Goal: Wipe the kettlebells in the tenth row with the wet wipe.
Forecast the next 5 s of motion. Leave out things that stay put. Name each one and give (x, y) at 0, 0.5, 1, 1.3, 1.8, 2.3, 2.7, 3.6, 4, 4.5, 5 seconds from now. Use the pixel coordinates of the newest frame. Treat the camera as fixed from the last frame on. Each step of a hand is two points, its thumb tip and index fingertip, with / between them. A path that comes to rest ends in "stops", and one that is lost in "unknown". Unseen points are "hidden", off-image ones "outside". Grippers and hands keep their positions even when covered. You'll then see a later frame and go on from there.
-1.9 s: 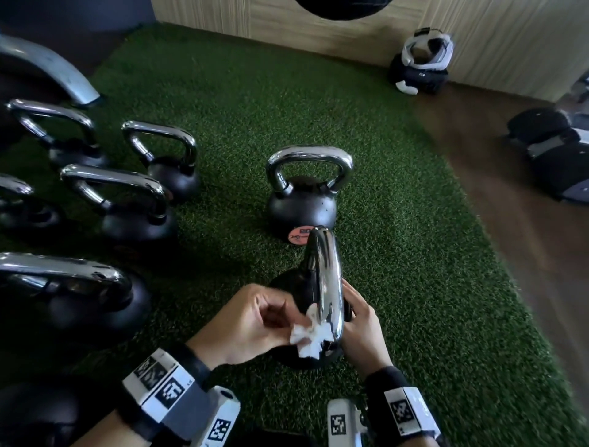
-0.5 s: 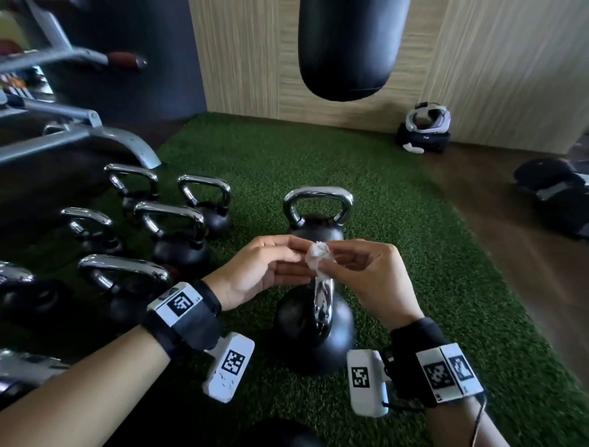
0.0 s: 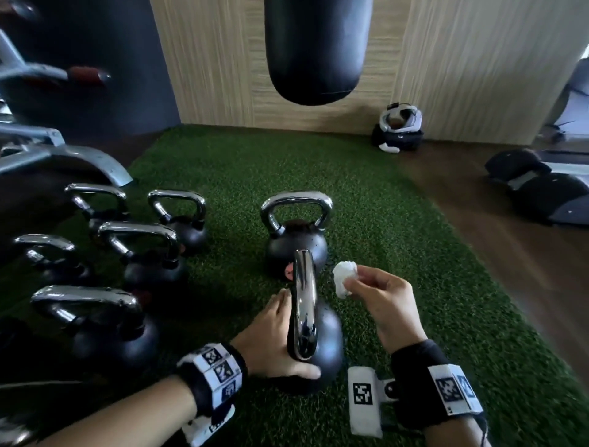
white wet wipe: (344, 277) (320, 276) (322, 270) (322, 258) (310, 276) (293, 343) (299, 341) (305, 310) (309, 299) (320, 270) (293, 276)
black kettlebell with chrome handle: (307, 332) (304, 323) (301, 322) (302, 324) (301, 327) (296, 324) (295, 325) (298, 338) (301, 337) stops
left hand: (315, 377)/(297, 303) (311, 356)/(309, 287) (306, 356)/(306, 288) (307, 358)/(310, 289) (303, 357)/(310, 290) (307, 363)/(295, 325) (305, 360)/(300, 319) (298, 372)/(310, 304) (301, 366)/(312, 295) (297, 369)/(304, 285) (299, 367)/(300, 286)
right hand: (344, 279)/(350, 268) (314, 284)/(315, 280) (319, 274)/(325, 262) (327, 270)/(319, 254) (311, 285)/(310, 273) (295, 343)/(299, 336) (300, 342)/(302, 335) (293, 326)/(291, 313) (293, 308)/(309, 296) (313, 274)/(319, 278) (308, 282)/(315, 286)

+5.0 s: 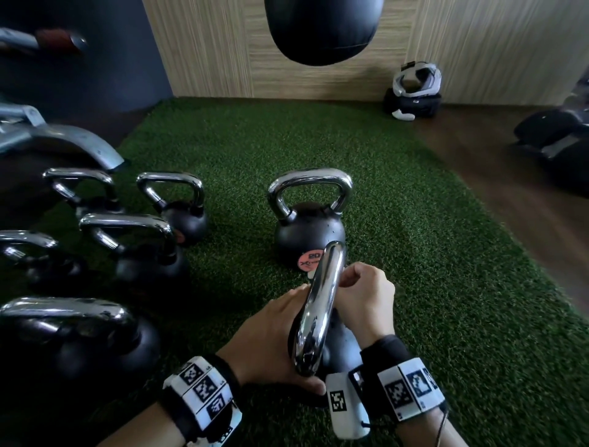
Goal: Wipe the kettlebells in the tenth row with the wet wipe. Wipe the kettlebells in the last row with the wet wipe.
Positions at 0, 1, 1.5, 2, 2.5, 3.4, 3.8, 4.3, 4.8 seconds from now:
white wet wipe: (312, 274) (357, 301) (381, 315) (405, 268) (343, 163) (349, 175) (358, 198) (353, 223) (297, 186)
black kettlebell with chrome handle: (310, 220) (310, 220) (310, 220) (310, 220) (305, 215) (310, 221) (310, 220) (309, 217) (296, 207)
left hand: (325, 387)/(321, 287) (297, 329)/(334, 270) (286, 306)/(339, 261) (300, 244)/(297, 245) (302, 215)/(288, 215) (302, 210)/(299, 204) (302, 211)/(297, 203) (297, 214)/(291, 220) (278, 176)/(302, 188)
right hand: (329, 280)/(339, 286) (332, 301)/(349, 280) (346, 319)/(365, 295) (389, 283)/(383, 268) (331, 171)/(333, 159) (355, 175)/(345, 165) (355, 188)/(347, 190) (346, 216)/(345, 217) (291, 181)/(294, 175)

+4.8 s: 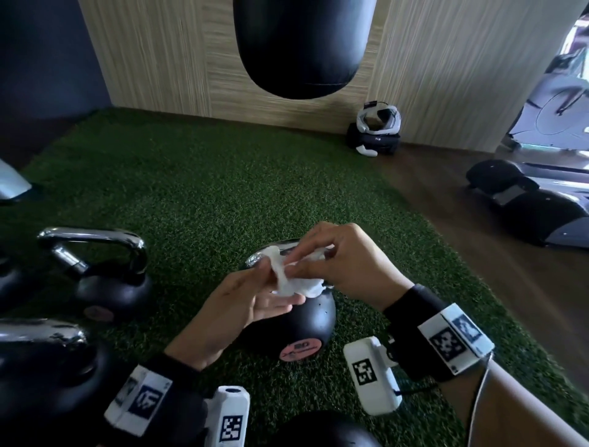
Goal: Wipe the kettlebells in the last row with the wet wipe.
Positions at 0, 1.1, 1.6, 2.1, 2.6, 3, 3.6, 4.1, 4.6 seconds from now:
white wet wipe: (293, 275) (263, 246) (241, 270) (251, 297) (266, 262) (282, 257) (282, 232) (291, 281) (293, 321)
black kettlebell with chrome handle: (294, 312) (296, 300) stops
left hand: (266, 260)/(296, 272) (268, 242)/(266, 233) (239, 271)/(237, 261) (261, 291)/(260, 313) (281, 253)/(267, 273) (281, 255)/(272, 272) (286, 230)/(288, 224) (291, 276)/(293, 268) (298, 320)/(304, 306)
right hand: (286, 271)/(289, 261) (311, 293)/(313, 282) (313, 290)/(315, 281) (313, 292)/(315, 272) (328, 340)/(319, 313) (298, 296)/(298, 265) stops

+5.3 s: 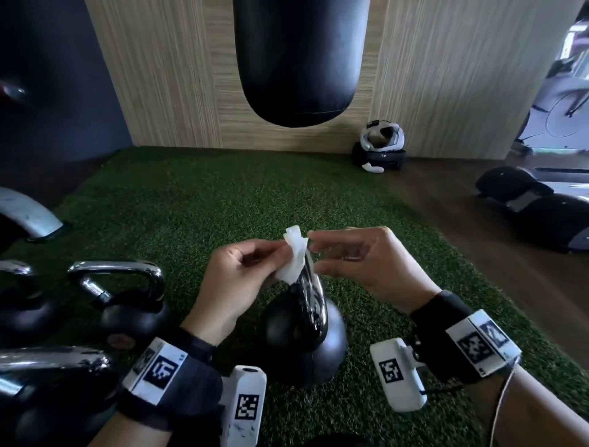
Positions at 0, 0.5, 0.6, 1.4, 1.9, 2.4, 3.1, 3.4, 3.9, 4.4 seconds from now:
white wet wipe: (292, 254) (323, 251) (335, 255) (317, 275) (318, 250) (309, 278) (302, 321) (305, 324) (303, 318) (311, 269)
left hand: (287, 255)/(287, 247) (282, 289)/(276, 265) (301, 345)/(281, 282) (315, 343)/(305, 283) (314, 344)/(305, 284) (312, 341)/(308, 290) (314, 350)/(301, 286) (315, 348)/(297, 290) (314, 343)/(304, 303) (315, 342)/(305, 283)
right hand: (317, 272)/(310, 239) (323, 258)/(326, 244) (333, 259)/(338, 246) (313, 277)/(319, 281) (320, 252)/(318, 246) (308, 284)/(307, 273) (300, 335)/(307, 326) (302, 319)/(298, 313) (301, 319)/(297, 314) (297, 285)/(312, 276)

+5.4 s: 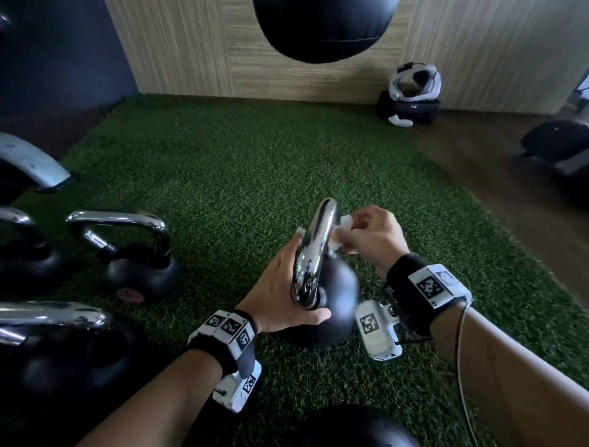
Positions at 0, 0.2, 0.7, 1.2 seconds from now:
white wet wipe: (341, 230) (355, 205) (338, 226) (361, 256)
left hand: (330, 315)/(303, 239) (318, 339)/(315, 240) (319, 271)/(334, 219) (285, 262)/(336, 198)
right hand: (334, 236)/(346, 225) (359, 200)/(352, 187) (327, 217)/(317, 200) (358, 232)/(353, 207)

